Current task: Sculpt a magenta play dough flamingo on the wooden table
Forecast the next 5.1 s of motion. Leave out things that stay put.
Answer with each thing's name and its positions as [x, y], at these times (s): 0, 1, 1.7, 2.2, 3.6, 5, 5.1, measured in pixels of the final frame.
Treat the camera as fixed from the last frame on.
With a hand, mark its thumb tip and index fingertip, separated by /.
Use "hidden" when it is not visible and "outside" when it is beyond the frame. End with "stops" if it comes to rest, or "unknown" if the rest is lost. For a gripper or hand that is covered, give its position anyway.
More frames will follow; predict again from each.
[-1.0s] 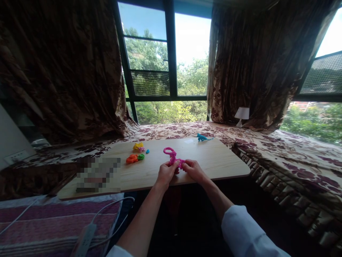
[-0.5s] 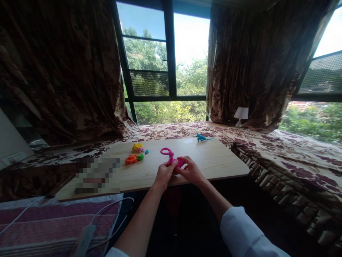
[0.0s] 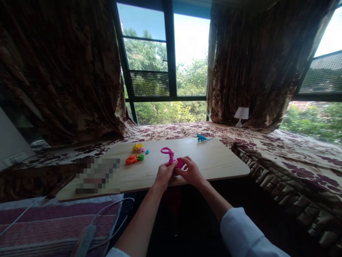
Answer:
magenta play dough flamingo: [173, 160] [172, 159] [176, 162] [175, 168] [180, 177] stops
left hand: [178, 161]/[179, 162] [176, 160]/[178, 162] [176, 172]/[178, 161] [176, 163]/[180, 165] [181, 166]/[182, 164] stops
right hand: [177, 170]/[177, 159] [183, 161]/[180, 164] [187, 158]/[183, 163] [184, 162]/[180, 163] [183, 164]/[181, 164] stops

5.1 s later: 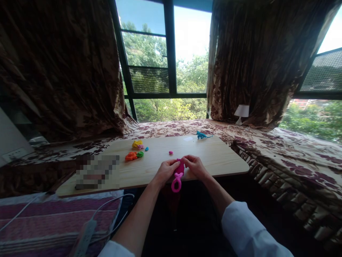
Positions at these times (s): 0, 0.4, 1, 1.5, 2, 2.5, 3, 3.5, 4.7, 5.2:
magenta play dough flamingo: [178, 174] [181, 176] [177, 175] [176, 172] [173, 172] [176, 158] [173, 155] [174, 156] [172, 156] [171, 157]
left hand: [181, 162]/[184, 163] [182, 164]/[184, 163] [182, 165]/[185, 164] [181, 162]/[183, 162] [178, 160]/[177, 160] [177, 163]/[176, 154] [173, 160]/[173, 153] [176, 163]/[174, 152] [172, 161]/[172, 153] [174, 159]/[174, 153]
right hand: [184, 159]/[181, 162] [183, 159]/[181, 161] [184, 159]/[182, 162] [184, 156]/[181, 162] [181, 158]/[182, 166] [186, 154]/[186, 161] [183, 155]/[183, 163] [182, 158]/[182, 166] [180, 165]/[179, 153] [180, 165]/[179, 156]

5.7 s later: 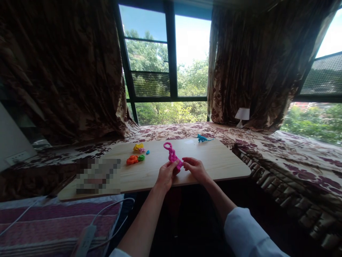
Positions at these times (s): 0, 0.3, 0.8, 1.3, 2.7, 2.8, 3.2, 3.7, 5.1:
right hand: [184, 163]/[181, 160] [184, 163]/[182, 163] [182, 165]/[179, 163] [180, 169]/[179, 159] [184, 164]/[182, 164] [186, 162]/[182, 161] [183, 165]/[180, 160] [181, 165]/[181, 158] [183, 161]/[181, 166]

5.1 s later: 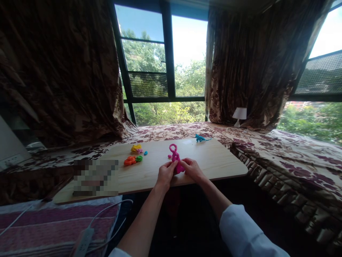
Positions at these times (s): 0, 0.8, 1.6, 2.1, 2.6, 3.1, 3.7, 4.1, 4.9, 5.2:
left hand: [178, 161]/[179, 161] [178, 161]/[179, 162] [178, 162]/[179, 164] [178, 162]/[180, 165] [179, 163]/[181, 165] [179, 162]/[181, 167] [175, 161]/[176, 162] [178, 163]/[179, 165] [178, 163]/[180, 165] [146, 168]/[146, 164]

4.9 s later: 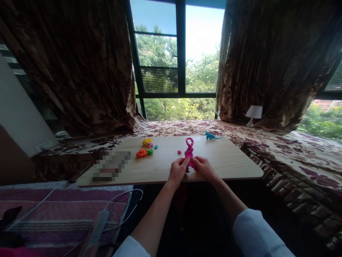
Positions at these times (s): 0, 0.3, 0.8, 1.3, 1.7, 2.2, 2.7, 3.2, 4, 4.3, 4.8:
black smartphone: [112, 166] [112, 166] [111, 165] [118, 178] [121, 184] [118, 187] [120, 187] [115, 179] [114, 163] [111, 166] [111, 166]
left hand: [191, 158]/[192, 161] [159, 161]/[158, 157] [121, 167]/[108, 158] [121, 187]/[110, 173] [124, 197]/[109, 182] [121, 199]/[107, 186] [121, 199]/[106, 186] [118, 185]/[104, 174] [117, 166]/[105, 161] [148, 154]/[149, 151] [186, 157]/[187, 157]
right hand: [193, 158]/[192, 164] [191, 159]/[190, 165] [189, 161]/[187, 167] [188, 162]/[187, 166] [188, 163]/[187, 166] [187, 163]/[187, 165] [188, 163]/[187, 164] [188, 163]/[187, 166] [189, 161]/[187, 166] stops

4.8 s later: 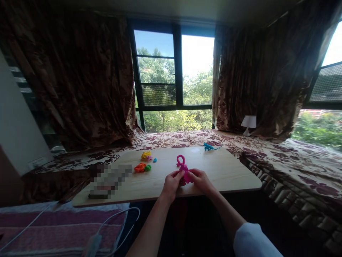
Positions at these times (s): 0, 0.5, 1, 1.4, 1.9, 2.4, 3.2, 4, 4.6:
magenta play dough flamingo: [183, 169] [187, 171] [187, 171] [190, 173] [186, 173] [187, 171] [188, 170] [192, 173] [192, 173]
right hand: [190, 173]/[187, 177] [192, 171]/[189, 176] [190, 172]/[187, 174] [192, 174]/[189, 177] [192, 173]/[189, 176] [195, 169]/[191, 170] [195, 171]/[194, 173] [204, 174]/[199, 171] [203, 180]/[198, 178]

